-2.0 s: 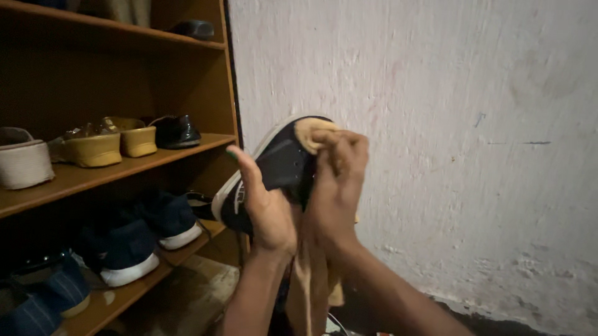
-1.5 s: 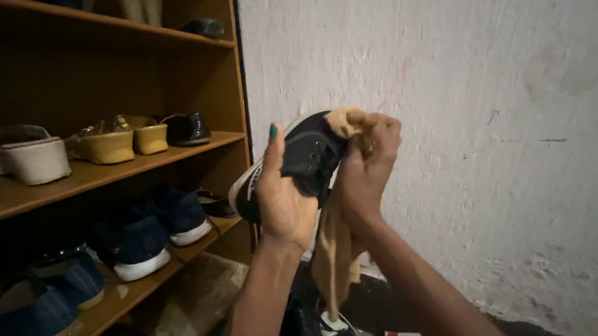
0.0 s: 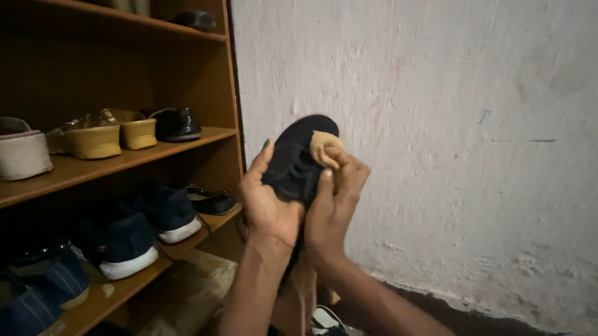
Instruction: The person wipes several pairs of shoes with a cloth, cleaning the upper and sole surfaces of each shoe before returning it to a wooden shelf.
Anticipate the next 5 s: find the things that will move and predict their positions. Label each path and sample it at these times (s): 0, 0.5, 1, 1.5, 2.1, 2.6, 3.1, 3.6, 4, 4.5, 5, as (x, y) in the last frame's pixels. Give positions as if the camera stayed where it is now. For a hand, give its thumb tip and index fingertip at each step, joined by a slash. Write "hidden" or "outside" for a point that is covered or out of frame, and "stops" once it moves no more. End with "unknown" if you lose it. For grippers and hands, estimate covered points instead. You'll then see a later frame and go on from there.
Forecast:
black canvas sneaker with white sole: (293, 166) (276, 182) (309, 168) (277, 160) (318, 172) (315, 175) (332, 161) (275, 137) (326, 140) (284, 135) (306, 113)
yellow cleaning cloth: (322, 151) (370, 229) (327, 257) (302, 260) (340, 252) (349, 264) (362, 240) (300, 266) (354, 252) (296, 273) (336, 246)
left hand: (267, 145)/(295, 134) (313, 148)/(330, 138) (280, 144)/(304, 135) (229, 153)/(266, 138) (288, 152)/(315, 141) (334, 162)/(345, 161) (346, 177)/(348, 178) (253, 135)/(277, 165) (314, 135)/(341, 133) (253, 143)/(276, 133) (271, 137)/(295, 129)
right hand: (329, 172)/(331, 153) (329, 157)/(321, 135) (349, 161)/(351, 144) (310, 191)/(305, 184) (348, 150)/(358, 139) (354, 158)/(365, 146) (362, 137)/(364, 116) (291, 199)/(286, 170) (349, 126)/(343, 105) (298, 195)/(290, 179) (311, 167)/(307, 146)

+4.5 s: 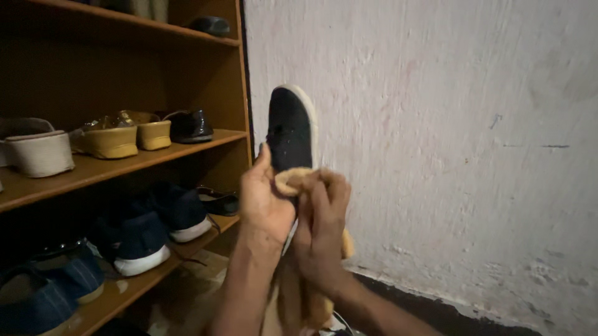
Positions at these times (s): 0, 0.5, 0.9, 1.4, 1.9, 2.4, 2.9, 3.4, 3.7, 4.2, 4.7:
black canvas sneaker with white sole: (291, 138) (313, 117) (287, 124) (309, 119) (327, 103) (311, 130) (292, 131) (290, 133) (301, 152) (294, 152) (281, 163)
yellow cleaning cloth: (301, 275) (341, 249) (313, 291) (340, 258) (365, 227) (329, 269) (307, 273) (328, 280) (315, 263) (321, 263) (368, 207)
left hand: (260, 147)/(283, 137) (278, 140)/(302, 133) (245, 124)/(273, 113) (279, 137)/(306, 128) (301, 143)/(326, 136) (285, 137)/(316, 144) (270, 141)/(303, 152) (247, 124)/(275, 109) (263, 132)/(285, 121) (330, 152)/(313, 182) (293, 150)/(304, 156)
right hand: (304, 197)/(296, 182) (317, 170)/(313, 149) (322, 218)/(316, 211) (333, 157)/(327, 153) (325, 158)/(324, 142) (314, 168)/(308, 163) (311, 193)/(308, 178) (360, 193)/(358, 185) (345, 183)/(344, 173) (347, 172)/(342, 166) (310, 176)/(299, 156)

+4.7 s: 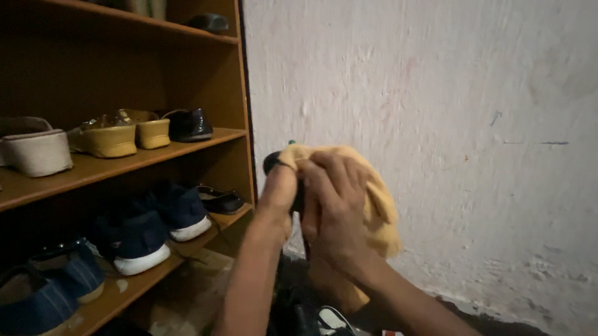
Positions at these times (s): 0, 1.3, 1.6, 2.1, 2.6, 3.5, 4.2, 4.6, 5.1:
black canvas sneaker with white sole: (280, 166) (304, 182) (280, 157) (312, 161) (317, 163) (312, 186) (281, 167) (290, 170) (290, 159)
yellow cleaning cloth: (369, 210) (367, 228) (350, 288) (353, 254) (356, 253) (347, 253) (312, 286) (309, 295) (319, 274)
left hand: (292, 154)/(304, 159) (286, 164)/(308, 177) (303, 172)/(301, 179) (324, 203)/(322, 181) (335, 198)/(325, 176) (308, 186)/(293, 150) (300, 191)/(277, 148) (294, 188)/(286, 146) (304, 171)/(290, 131)
right hand: (310, 179)/(299, 160) (318, 246)/(305, 226) (352, 228)/(337, 213) (356, 161)/(350, 153) (340, 172)/(348, 149) (341, 166)/(338, 163) (308, 200)/(305, 186) (297, 228)/(284, 207) (310, 205)/(292, 181)

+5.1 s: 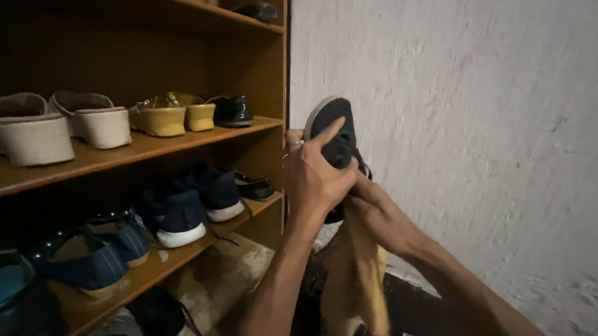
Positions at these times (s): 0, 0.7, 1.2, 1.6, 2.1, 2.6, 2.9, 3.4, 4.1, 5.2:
black canvas sneaker with white sole: (336, 147) (327, 168) (324, 148) (318, 152) (318, 163) (304, 164) (312, 167) (303, 158) (321, 153) (355, 138)
yellow cleaning cloth: (355, 266) (351, 279) (371, 272) (367, 267) (373, 285) (355, 287) (364, 282) (366, 287) (377, 282) (386, 261)
left hand: (350, 161)/(340, 120) (299, 125)/(327, 131) (294, 109)/(318, 108) (288, 100)/(330, 121) (292, 116)/(327, 142) (275, 111)/(318, 137) (291, 117)/(324, 142) (278, 108)/(315, 129) (297, 106)/(327, 116) (331, 125)/(358, 139)
right hand: (352, 197)/(334, 171) (345, 204)/(314, 169) (341, 188)/(327, 168) (338, 191)/(344, 190) (333, 204)/(331, 196) (325, 223)/(305, 207) (326, 209)/(323, 199) (334, 216)/(310, 200) (347, 212)/(331, 195) (365, 188)/(355, 173)

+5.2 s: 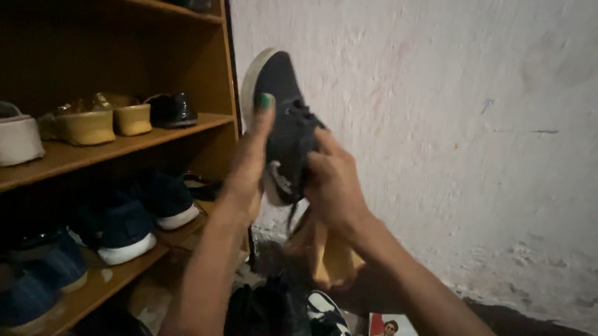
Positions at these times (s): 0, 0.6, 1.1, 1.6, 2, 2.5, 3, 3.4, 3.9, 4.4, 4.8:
black canvas sneaker with white sole: (285, 129) (284, 131) (281, 133) (282, 105) (278, 121) (275, 131) (254, 139) (279, 152) (320, 130) (314, 129) (283, 142)
yellow cleaning cloth: (327, 252) (304, 280) (318, 272) (315, 260) (311, 269) (299, 248) (366, 223) (339, 251) (351, 245) (347, 254) (319, 251)
left hand: (255, 116)/(291, 130) (251, 98)/(283, 127) (248, 108)/(261, 154) (241, 86)/(270, 128) (232, 97)/(248, 140) (232, 107)/(251, 145) (196, 118)/(246, 114) (230, 122)/(281, 130) (345, 157)/(343, 162) (299, 139)/(318, 138) (264, 137)/(283, 145)
right hand: (303, 180)/(291, 166) (284, 199)/(289, 197) (302, 212)/(301, 203) (314, 164)/(305, 161) (303, 195)/(283, 179) (290, 185)/(279, 167) (375, 132)/(356, 128) (306, 168)/(316, 153) (346, 151)/(356, 137) (339, 157)/(348, 145) (301, 184)/(307, 171)

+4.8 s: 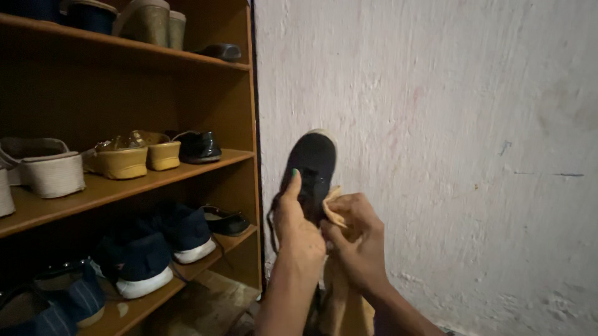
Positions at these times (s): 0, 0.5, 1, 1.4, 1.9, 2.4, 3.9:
black canvas sneaker with white sole: (309, 179) (283, 181) (298, 185) (301, 173) (292, 175) (325, 184) outside
yellow cleaning cloth: (344, 289) (355, 237) (366, 275) (359, 256) (326, 292) (347, 270) outside
left hand: (293, 174)/(308, 181) (309, 184)/(299, 199) (334, 187)/(321, 188) (310, 168)/(314, 189) (286, 165)/(302, 164) (316, 170)/(332, 165) (239, 291)/(240, 296)
right hand: (327, 221)/(333, 209) (380, 175)/(379, 152) (376, 190)/(367, 167) (383, 182)/(388, 144) (334, 236)/(316, 192) (362, 195)/(361, 152) outside/(255, 312)

